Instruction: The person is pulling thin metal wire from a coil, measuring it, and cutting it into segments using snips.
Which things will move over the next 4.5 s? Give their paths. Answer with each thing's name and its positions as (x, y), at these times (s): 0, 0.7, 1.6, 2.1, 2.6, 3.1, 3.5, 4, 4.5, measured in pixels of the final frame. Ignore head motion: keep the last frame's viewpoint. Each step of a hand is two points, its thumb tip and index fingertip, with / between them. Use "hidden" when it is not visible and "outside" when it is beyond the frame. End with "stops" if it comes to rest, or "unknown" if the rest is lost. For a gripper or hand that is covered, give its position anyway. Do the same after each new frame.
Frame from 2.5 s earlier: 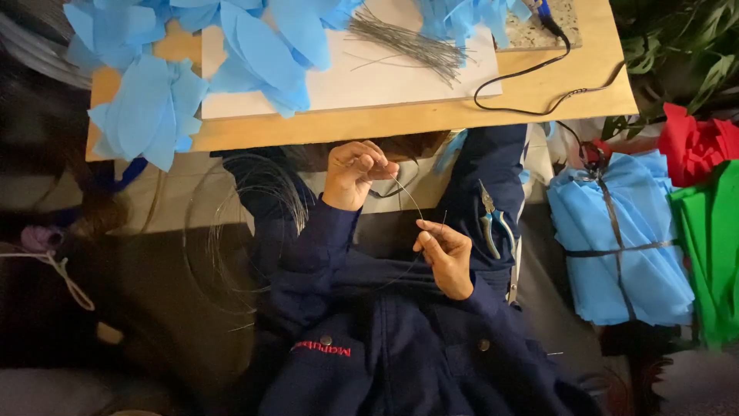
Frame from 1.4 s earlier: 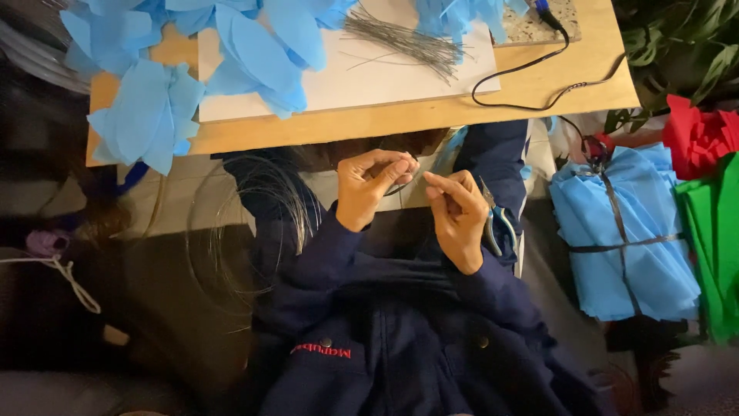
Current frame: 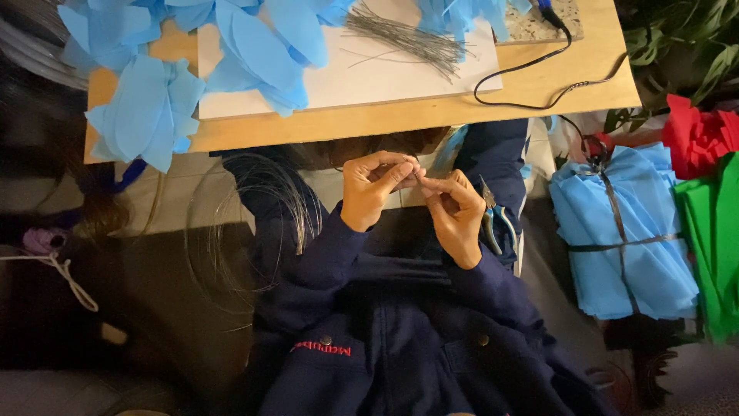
needle-nose pliers with blue-grey handles: (494, 216) (494, 216) (494, 216) (494, 216) (494, 216) (494, 209) (494, 203) (494, 207) (425, 236)
long thin wire strand of the coil: (416, 183) (413, 191) (410, 195) (425, 193) (411, 188) (429, 181) (440, 201) (439, 204) (434, 196)
left hand: (414, 162)/(416, 159) (392, 152)/(394, 152) (388, 157)/(389, 159) (426, 183)/(422, 184) (379, 161)/(379, 166) (392, 164)/(396, 168) (391, 174)/(392, 179) (386, 178)/(388, 183) (376, 177)/(377, 179)
right hand: (424, 184)/(421, 178) (421, 206)/(420, 201) (419, 209)/(416, 203) (430, 203)/(429, 198) (423, 215)/(423, 198) (459, 192)/(445, 180) (488, 209)/(495, 198) (484, 218)/(500, 221) (415, 264)/(419, 260)

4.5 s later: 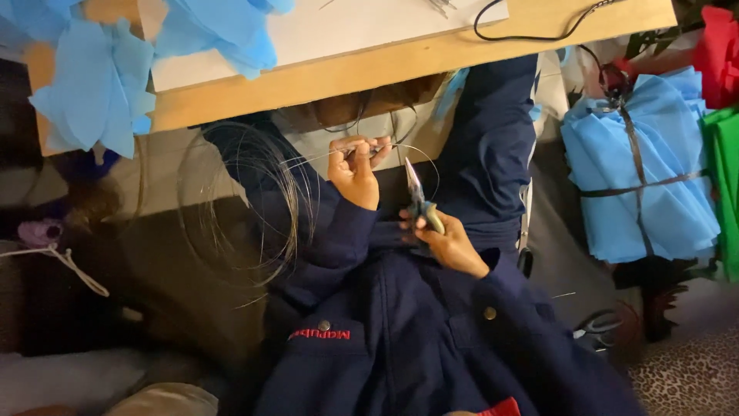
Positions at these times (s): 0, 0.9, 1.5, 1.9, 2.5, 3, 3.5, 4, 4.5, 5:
needle-nose pliers with blue-grey handles: (420, 202) (416, 171) (419, 171) (417, 172) (418, 172) (426, 171) (426, 171) (420, 174) (418, 200) (455, 206)
long thin wire strand of the coil: (427, 157) (432, 164) (436, 165) (437, 165) (436, 163) (439, 162) (440, 164) (435, 169) (436, 188) (408, 168)
bunch of short cut wire pieces: hidden (335, 161) (335, 161) (336, 161) (339, 162) (351, 167) (354, 170) (380, 190) (351, 145) (336, 138)
left hand: (361, 142)/(363, 144) (366, 148)/(368, 153) (366, 148)/(369, 153) (368, 149)/(370, 155) (369, 150)/(371, 155) (381, 156)/(383, 160) (385, 157)/(384, 162) (401, 158)/(409, 165) (388, 153)/(389, 165) (371, 141)/(372, 149)
right hand: (412, 232)/(416, 227) (400, 196)/(403, 190) (401, 194)/(406, 190) (403, 193)/(406, 192) (402, 193)/(407, 194) (396, 182)/(404, 191) (404, 180)/(411, 199) (401, 185)/(405, 199) (402, 215)/(407, 216) (443, 239)/(447, 208)

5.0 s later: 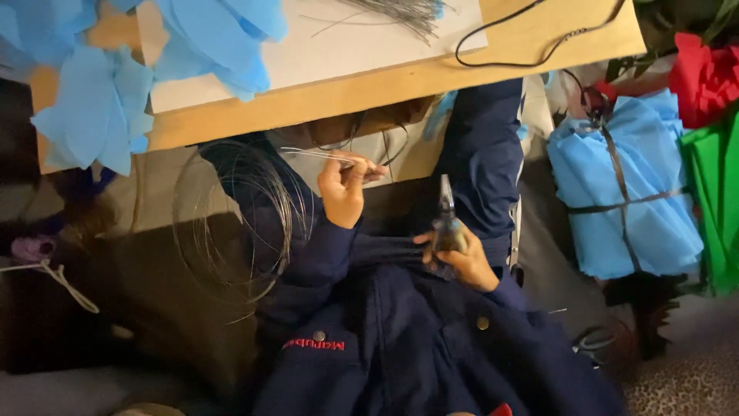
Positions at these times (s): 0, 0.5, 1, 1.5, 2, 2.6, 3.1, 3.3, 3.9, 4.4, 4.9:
needle-nose pliers with blue-grey handles: (447, 222) (471, 261) (511, 189) (493, 183) (490, 192) stops
long thin wire strand of the coil: (398, 185) (413, 185) (406, 192) (401, 210) (406, 207) (401, 195) (404, 196) (403, 195) (411, 189) (411, 200) (404, 197)
bunch of short cut wire pieces: (329, 156) (351, 155) (380, 159) (390, 155) (395, 164) outside (325, 5) (325, 5) hidden hidden hidden
left hand: (363, 158)/(364, 166) (379, 159)/(381, 169) (385, 164)/(385, 172) (412, 182)/(415, 183) (417, 194)/(414, 198) (386, 167)/(394, 157) (393, 163)/(400, 155) (397, 160)/(399, 157) (401, 158)/(408, 159) (405, 161)/(410, 167) (381, 155)/(391, 164)
right hand: (434, 254)/(438, 223) (484, 293)/(457, 284) (496, 203)/(510, 203) (474, 187)/(475, 183) (393, 174)/(394, 169) outside outside (421, 86)/(423, 103) (408, 196)/(409, 191) (407, 205)/(414, 200) (404, 207)/(409, 202)

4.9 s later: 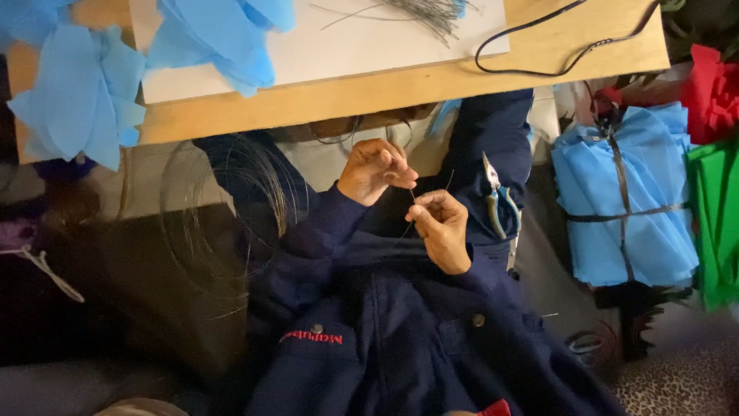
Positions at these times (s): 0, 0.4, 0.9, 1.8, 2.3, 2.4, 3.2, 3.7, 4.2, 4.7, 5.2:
long thin wire strand of the coil: (412, 196) (407, 193) (405, 190) (398, 176) (391, 177) (392, 176) (398, 193) (397, 186) stops
left hand: (392, 151)/(400, 161) (392, 154)/(398, 166) (390, 148)/(397, 162) (365, 116)/(374, 124) (373, 116)/(378, 123) (358, 107)/(364, 116) (375, 121)/(380, 123) (396, 153)/(396, 148) (401, 158)/(399, 152) (396, 156)/(396, 152) (395, 151)/(393, 149)
right hand: (411, 206)/(417, 201) (406, 209)/(412, 205) (405, 208)/(409, 202) (401, 213)/(404, 182) (404, 215)/(395, 184) (401, 215)/(400, 188) (441, 203)/(430, 180) (409, 182)/(408, 171) (401, 185)/(401, 176) (400, 187)/(402, 177) (396, 186)/(396, 176)

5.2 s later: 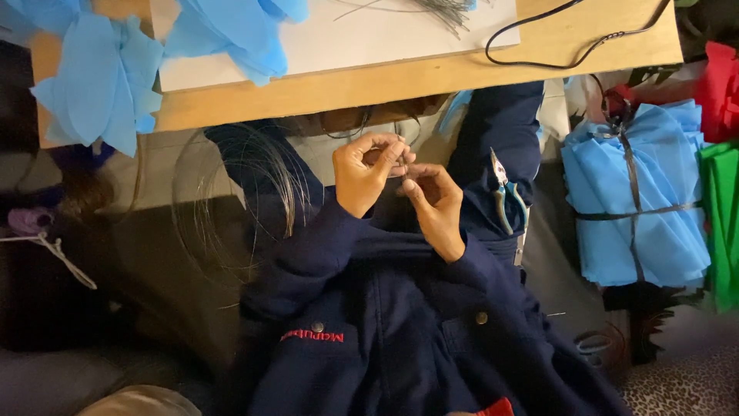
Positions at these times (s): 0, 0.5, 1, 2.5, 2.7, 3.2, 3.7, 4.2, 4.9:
needle-nose pliers with blue-grey handles: (505, 188) (505, 188) (505, 188) (505, 188) (505, 188) (505, 188) (507, 188) (466, 213) (424, 191)
long thin wire strand of the coil: (406, 176) (385, 186) (399, 177) (422, 169) (420, 167) (433, 167) (440, 181) (441, 173) (440, 172)
second bunch of short cut wire pieces: hidden hidden (378, 125) (342, 145) (348, 149) (374, 161) (349, 185) (342, 188) (345, 195)
left hand: (406, 143)/(403, 142) (365, 124)/(367, 124) (399, 151)/(396, 159) (374, 149)/(381, 151) (377, 151)/(382, 155) (424, 161)/(422, 167) (395, 170)/(399, 176) (387, 168)/(388, 171) (385, 174)/(388, 178)
right hand: (405, 179)/(405, 169) (389, 207)/(386, 199) (398, 194)/(396, 188) (432, 176)/(433, 157) (430, 168)/(428, 167) (442, 167)/(437, 165) (491, 208)/(511, 207) (441, 235)/(451, 232) (409, 216)/(408, 210)

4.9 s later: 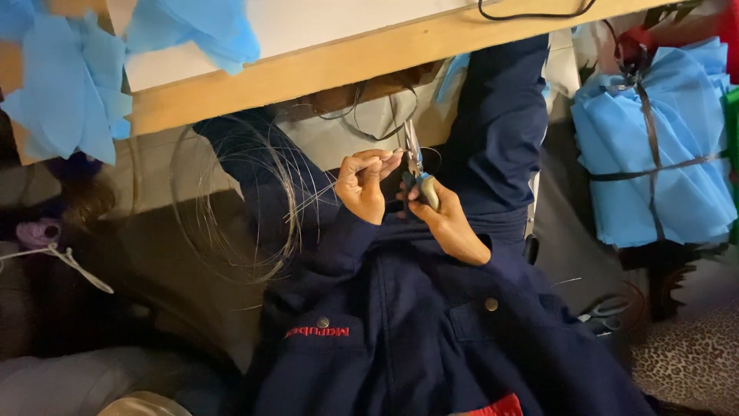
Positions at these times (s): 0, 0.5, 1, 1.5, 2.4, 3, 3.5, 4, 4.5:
needle-nose pliers with blue-grey handles: (418, 172) (416, 171) (419, 173) (422, 177) (426, 178) (436, 205) (489, 223) (513, 161) (511, 163)
long thin wire strand of the coil: (433, 151) (434, 155) (436, 153) (435, 161) (426, 167) (440, 183) (448, 189) (450, 206) (442, 202)
second bunch of short cut wire pieces: (335, 185) (336, 188) (339, 191) (341, 194) (367, 172) (396, 155) (412, 158) stops
left hand: (375, 159)/(378, 162) (378, 160)/(380, 165) (383, 164)/(385, 168) (386, 168)/(390, 173) (391, 160)/(399, 167) (430, 170)/(429, 175) (438, 175)/(437, 179) (446, 191)/(444, 192) (447, 200)/(447, 206)
right hand: (405, 201)/(403, 195) (407, 201)/(409, 197) (404, 198)/(425, 178) (400, 196)/(412, 208) (403, 195)/(415, 195) (428, 231)/(439, 205) (479, 244)/(473, 235) (491, 188)/(514, 176) (422, 175)/(424, 166)

